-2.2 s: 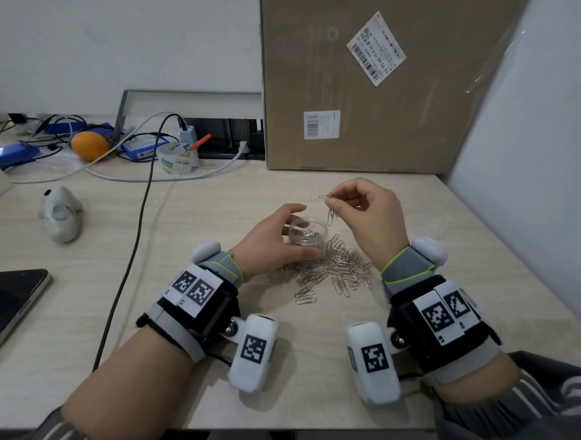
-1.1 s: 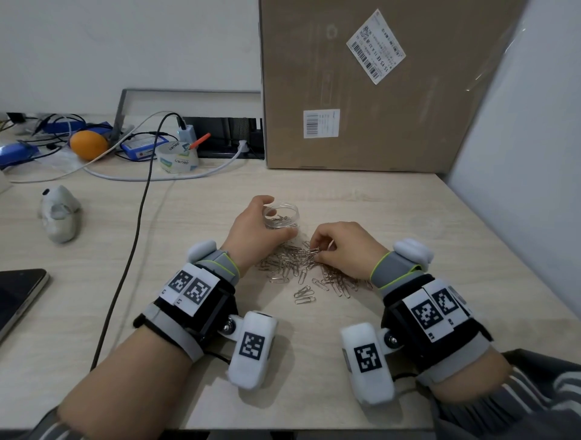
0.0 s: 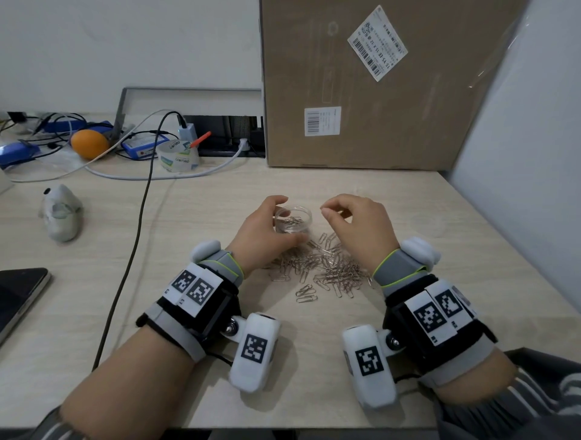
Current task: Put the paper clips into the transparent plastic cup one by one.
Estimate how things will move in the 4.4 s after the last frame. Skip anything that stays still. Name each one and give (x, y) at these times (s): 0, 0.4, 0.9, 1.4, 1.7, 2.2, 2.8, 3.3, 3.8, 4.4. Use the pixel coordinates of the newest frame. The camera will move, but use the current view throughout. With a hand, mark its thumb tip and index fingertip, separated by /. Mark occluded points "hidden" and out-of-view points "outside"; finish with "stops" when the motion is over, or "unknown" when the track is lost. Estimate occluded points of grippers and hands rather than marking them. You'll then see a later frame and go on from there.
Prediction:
transparent plastic cup: (293, 221) (284, 217) (287, 219) (290, 221) (309, 233) (269, 210) (253, 214) (237, 218) stops
pile of metal paper clips: (320, 266) (320, 266) (320, 266) (320, 266) (320, 266) (320, 266) (320, 266) (320, 266) (311, 265) (304, 251)
left hand: (308, 234)/(288, 197) (300, 227)/(277, 195) (303, 229)/(280, 197) (306, 233)/(284, 198) (321, 250)/(306, 205) (285, 218)/(261, 189) (263, 197)/(255, 178) (287, 229)/(282, 226) (301, 246)/(290, 254) (313, 275)/(315, 298)
right hand: (324, 208)/(321, 209) (308, 267)/(324, 243) (321, 256)/(319, 248) (331, 214)/(329, 209) (317, 207)/(316, 202) (349, 210)/(346, 214) (358, 234)/(367, 253) (335, 218)/(348, 245) (325, 245)/(339, 261) (310, 268)/(319, 283)

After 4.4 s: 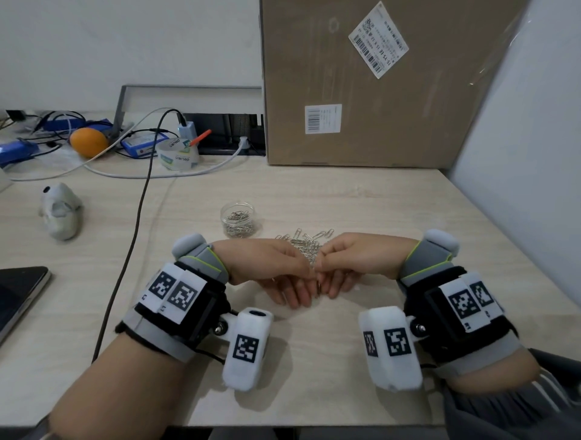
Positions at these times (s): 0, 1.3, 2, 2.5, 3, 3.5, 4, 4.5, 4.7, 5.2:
transparent plastic cup: (239, 220) (239, 220) (239, 220) (242, 214) (273, 215) (299, 227) (291, 224) (276, 214) stops
pile of metal paper clips: (307, 248) (312, 257) (305, 262) stops
left hand: (314, 273)/(317, 296) (301, 225)/(311, 218) (255, 203)/(238, 178) (255, 216)/(231, 195) (288, 218)/(267, 195) (315, 241)/(301, 200) (309, 232)/(290, 196) (292, 218)/(268, 189) (294, 218)/(270, 190) (295, 221)/(272, 193)
right hand: (312, 266)/(320, 281) (319, 220)/(309, 227) (302, 241)/(304, 231) (304, 263)/(300, 248) (313, 242)/(309, 238) (315, 208)/(315, 202) (313, 208)/(312, 207) (290, 268)/(286, 250) (300, 254)/(295, 249) (319, 222)/(318, 218)

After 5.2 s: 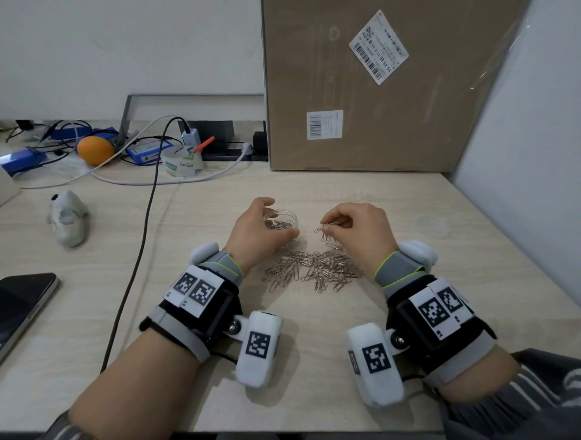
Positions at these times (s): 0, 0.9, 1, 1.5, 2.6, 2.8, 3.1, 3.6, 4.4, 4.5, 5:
transparent plastic cup: (281, 223) (283, 224) (276, 220) (279, 219) (310, 237) (308, 236) (292, 225) (274, 213) (276, 217) (276, 220) (309, 241)
left hand: (298, 227)/(275, 198) (299, 227)/(275, 196) (292, 223)/(268, 195) (295, 223)/(271, 195) (327, 250)/(314, 210) (325, 251)/(315, 212) (310, 231)/(289, 196) (292, 214)/(264, 189) (293, 217)/(267, 193) (293, 219)/(267, 194) (327, 256)/(317, 212)
right hand: (322, 227)/(320, 224) (309, 226)/(308, 226) (293, 248)/(298, 235) (300, 267)/(296, 259) (314, 209)/(314, 204) (307, 223)/(303, 220) (317, 209)/(313, 210) (277, 292)/(270, 260) (313, 250)/(309, 249) (317, 241)/(313, 241) (312, 210)/(314, 209)

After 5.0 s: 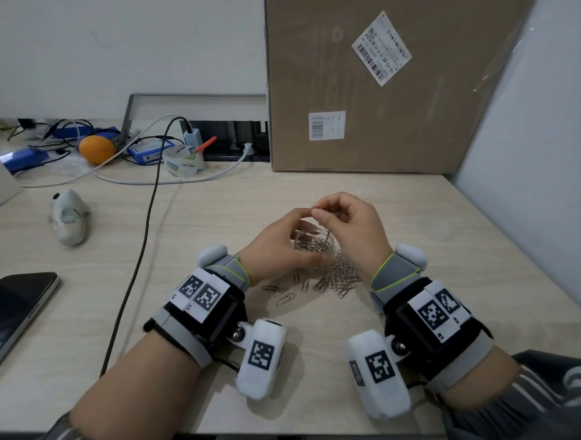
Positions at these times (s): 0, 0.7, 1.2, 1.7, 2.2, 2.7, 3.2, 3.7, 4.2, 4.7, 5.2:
transparent plastic cup: (311, 242) (281, 221) (281, 222) (283, 222) (285, 224) (306, 238) (288, 225) (289, 227) (290, 228) (303, 235) (287, 226)
left hand: (329, 257)/(319, 213) (298, 222)/(275, 194) (297, 223)/(273, 197) (300, 224)/(276, 198) (302, 228)/(279, 200) (323, 247)/(307, 207) (305, 230)/(282, 201) (307, 232)/(284, 203) (308, 232)/(285, 203) (320, 245)/(302, 207) (305, 231)/(283, 201)
right hand: (315, 211)/(316, 209) (345, 211)/(362, 249) (320, 235)/(335, 235) (318, 263)/(318, 252) (327, 241)/(325, 243) (311, 217)/(310, 214) (327, 290)/(326, 250) (324, 262)/(318, 255) (325, 242)/(327, 241) (322, 211)/(325, 210) (313, 217)/(315, 217)

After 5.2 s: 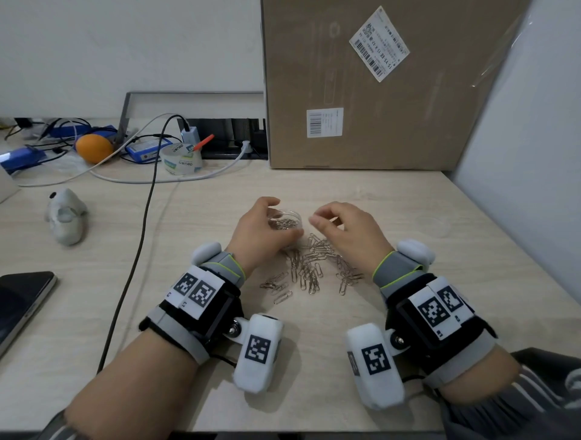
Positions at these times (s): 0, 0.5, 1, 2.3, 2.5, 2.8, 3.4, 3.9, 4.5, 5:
transparent plastic cup: (285, 223) (281, 220) (283, 221) (271, 213) (273, 213) (273, 215) (277, 218) (302, 235) (261, 220) (256, 219)
pile of metal paper clips: (312, 264) (312, 264) (312, 264) (312, 264) (312, 264) (312, 264) (312, 264) (312, 264) (312, 264) (331, 261)
left hand: (303, 228)/(280, 198) (297, 220)/(274, 195) (299, 223)/(276, 199) (287, 212)/(259, 189) (289, 213)/(261, 189) (290, 215)/(262, 191) (295, 219)/(270, 195) (321, 251)/(311, 211) (276, 223)/(256, 203) (280, 224)/(270, 246)
right hand: (311, 215)/(313, 214) (299, 263)/(300, 244) (316, 235)/(320, 236) (287, 269)/(290, 232) (279, 272)/(276, 245) (289, 258)/(292, 251) (314, 221)/(314, 220) (300, 225)/(299, 222) (356, 191)/(349, 215) (332, 219)/(352, 256)

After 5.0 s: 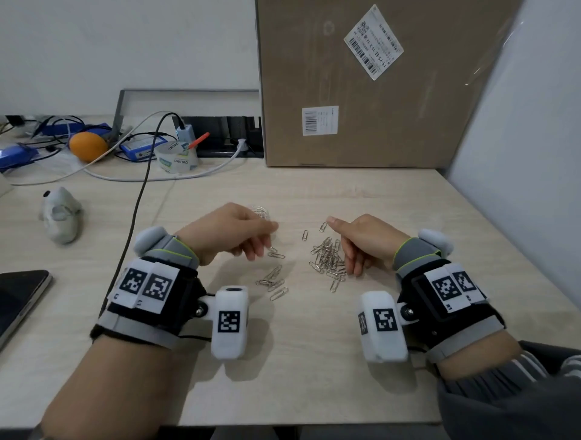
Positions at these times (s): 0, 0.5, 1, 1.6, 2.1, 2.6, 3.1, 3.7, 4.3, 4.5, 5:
transparent plastic cup: (257, 215) (257, 215) (257, 215) (257, 215) (257, 215) (254, 220) (260, 220) (271, 214) (282, 219) (297, 226) (289, 224)
pile of metal paper clips: (327, 258) (310, 250) (308, 249) (304, 250) (302, 253) (296, 251) stops
left hand: (277, 222)/(267, 243) (293, 257)/(303, 270) (274, 235)/(270, 247) (287, 234)/(293, 229) (277, 253)/(305, 235) (258, 216)/(240, 189) (273, 226)/(251, 199) (286, 222)/(266, 194) (299, 229)/(279, 197) (312, 241)/(295, 201) (305, 235)/(286, 199)
right hand: (329, 216)/(348, 253) (311, 221)/(314, 253) (342, 216)/(344, 225) (325, 215)/(320, 209) (304, 237)/(291, 232) (296, 271)/(293, 233) (305, 251)/(298, 243) (311, 243)/(303, 240) (322, 210)/(320, 206) (319, 198)/(318, 192) (314, 203)/(308, 199)

